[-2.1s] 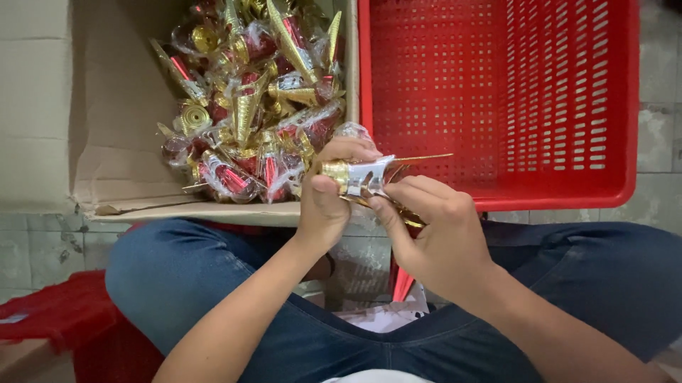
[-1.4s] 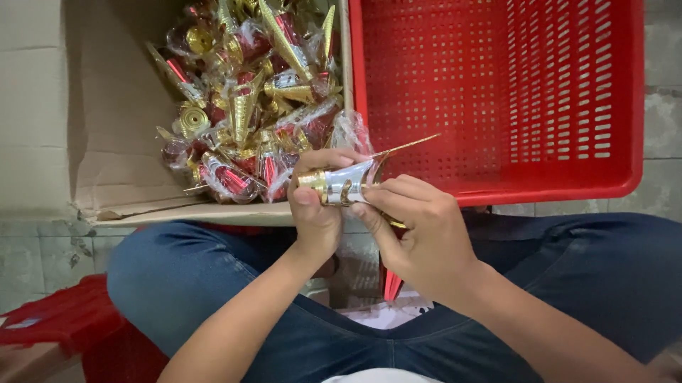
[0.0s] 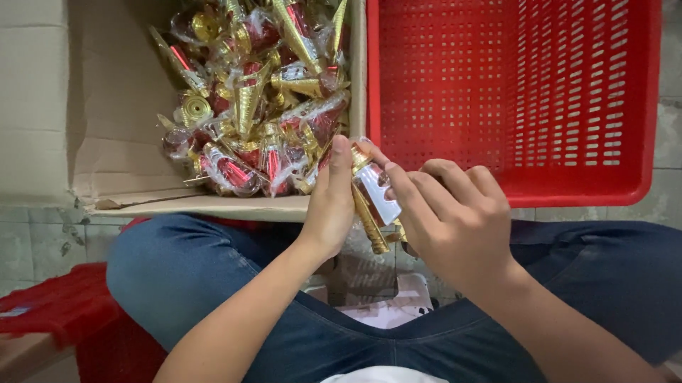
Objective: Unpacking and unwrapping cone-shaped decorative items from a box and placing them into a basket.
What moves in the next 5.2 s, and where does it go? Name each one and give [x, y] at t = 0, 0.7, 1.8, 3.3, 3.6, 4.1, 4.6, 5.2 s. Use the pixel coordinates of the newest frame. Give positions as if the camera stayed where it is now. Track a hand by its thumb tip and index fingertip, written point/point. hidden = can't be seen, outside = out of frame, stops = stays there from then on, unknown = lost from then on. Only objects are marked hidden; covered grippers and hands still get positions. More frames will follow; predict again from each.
red and gold cone ornament: [376, 197] [372, 202] [365, 198] [392, 206] [391, 206] [390, 204] [386, 192] [398, 219]
clear plastic wrapper: hidden [352, 247] [366, 150] [364, 155] [355, 161] [348, 165] [354, 233] [374, 251]
left hand: [335, 143]/[387, 169] [333, 146]/[381, 162] [314, 140]/[371, 182] [367, 180]/[391, 169] [363, 181]/[390, 157] [366, 178]/[378, 164] [377, 158]/[388, 146] [367, 165]/[393, 180]
right hand: [402, 182]/[393, 162] [388, 183]/[386, 166] [396, 200]/[393, 190] [416, 196]/[422, 194] [417, 186]/[411, 177] [411, 180]/[405, 178] [401, 179]/[402, 172] [389, 204]/[417, 200]

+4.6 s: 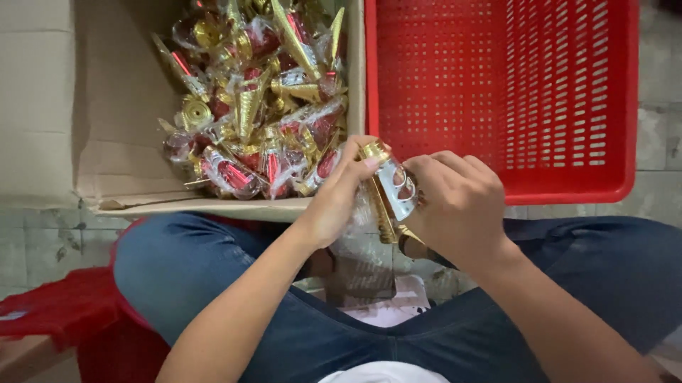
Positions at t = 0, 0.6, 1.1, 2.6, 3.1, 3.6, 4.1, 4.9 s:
red and gold cone ornament: [391, 189] [402, 216] [395, 208] [390, 186] [400, 188] [397, 180] [392, 188] [404, 184]
clear plastic wrapper: [360, 229] [379, 245] [368, 239] [369, 220] [371, 221] [371, 220] [368, 225] [346, 222]
left hand: [384, 155]/[393, 145] [374, 162]/[398, 177] [376, 151]/[398, 168] [331, 135]/[370, 146] [346, 134]/[379, 147] [363, 151]/[378, 143] [360, 144]/[387, 152] [408, 197]/[413, 157]
right hand: [405, 176]/[406, 170] [393, 202]/[420, 198] [407, 197]/[409, 190] [403, 232]/[389, 174] [400, 219]/[405, 174] [395, 212]/[406, 153] [389, 243]/[397, 178] [390, 247]/[408, 135]

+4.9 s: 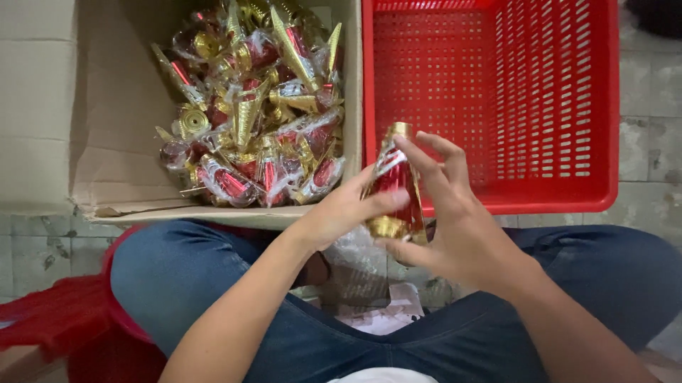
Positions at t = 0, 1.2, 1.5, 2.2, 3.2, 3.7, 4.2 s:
red and gold cone ornament: [394, 186] [371, 203] [373, 203] [391, 179] [400, 174] [421, 139] [382, 166]
left hand: [399, 197]/[403, 161] [332, 129]/[365, 157] [324, 126]/[353, 140] [370, 174]/[385, 141] [359, 163]/[383, 129] [323, 142]/[328, 113] [310, 146]/[317, 121]
right hand: [382, 247]/[398, 139] [395, 239]/[369, 155] [393, 243]/[362, 168] [397, 221]/[396, 131] [401, 194]/[396, 124] [409, 146]/[426, 110] [416, 159]/[387, 174]

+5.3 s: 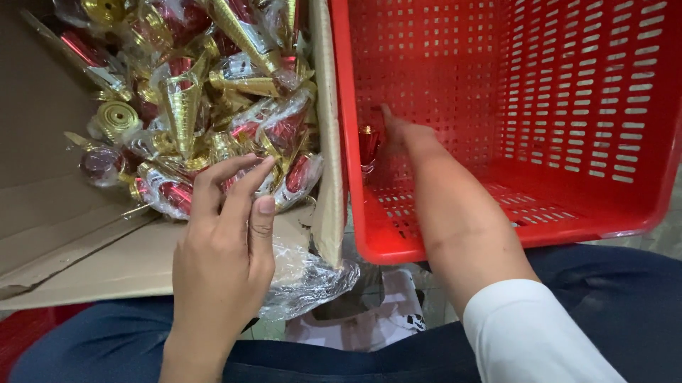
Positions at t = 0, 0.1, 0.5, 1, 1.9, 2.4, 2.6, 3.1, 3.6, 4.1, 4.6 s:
left hand: [266, 202]/[268, 165] [267, 202]/[270, 167] [268, 207]/[269, 174] [271, 206]/[272, 174] [272, 209]/[274, 178] [273, 208]/[275, 174] stops
right hand: [408, 146]/[398, 124] [389, 154]/[384, 107] [366, 150]/[368, 128] [367, 151]/[362, 133] [365, 162]/[371, 127] [364, 147]/[362, 120] [364, 152]/[356, 135] [368, 156]/[359, 123] [368, 155]/[359, 144] [365, 152]/[360, 141] [373, 158]/[357, 122]

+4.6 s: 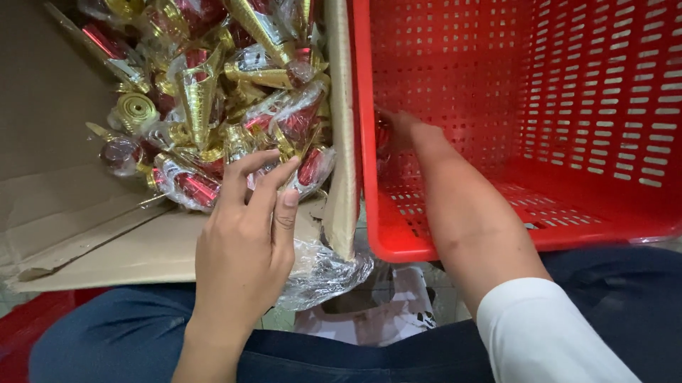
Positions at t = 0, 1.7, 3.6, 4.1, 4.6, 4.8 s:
red and gold cone ornament: [382, 136] hidden hidden hidden [377, 154] [377, 154]
red and gold cone ornament in clear plastic bag: [288, 113] [288, 113] [288, 113] [288, 113] [276, 123] [271, 122]
left hand: [289, 194]/[293, 163] [256, 266]/[252, 260] unknown
right hand: [385, 153]/[370, 116] [536, 124]/[526, 99] unknown

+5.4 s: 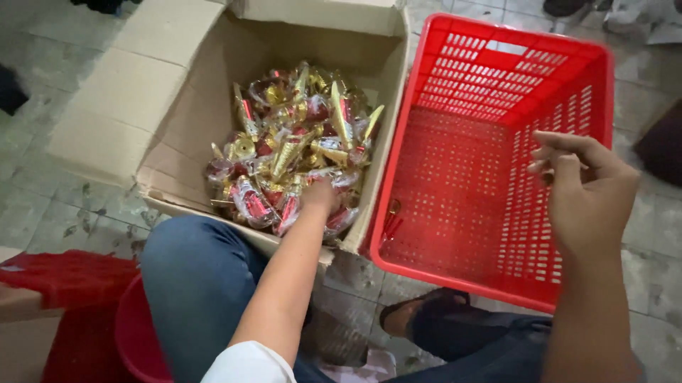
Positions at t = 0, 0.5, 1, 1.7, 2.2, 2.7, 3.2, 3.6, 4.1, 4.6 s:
red and gold cone ornament in clear plastic bag: [332, 181] [330, 180] [353, 189] [363, 218] [389, 192] [396, 198] [387, 185] [377, 167] [356, 176] [361, 177]
left hand: [340, 199]/[323, 191] [321, 181]/[316, 174] [362, 191]/[362, 175] [377, 192]/[378, 199] [366, 162]/[359, 184] [382, 195]/[398, 187] [363, 159]/[385, 156] [372, 154]/[333, 111] [364, 153]/[364, 141] [356, 135]/[365, 149]
right hand: [563, 152]/[541, 139] [545, 151]/[525, 139] [453, 185]/[435, 169] [382, 225]/[382, 198] [423, 197]/[424, 189] [414, 213]/[414, 200] [424, 186]/[429, 187] [453, 179]/[438, 187] [450, 171]/[446, 160] [422, 185]/[426, 166]

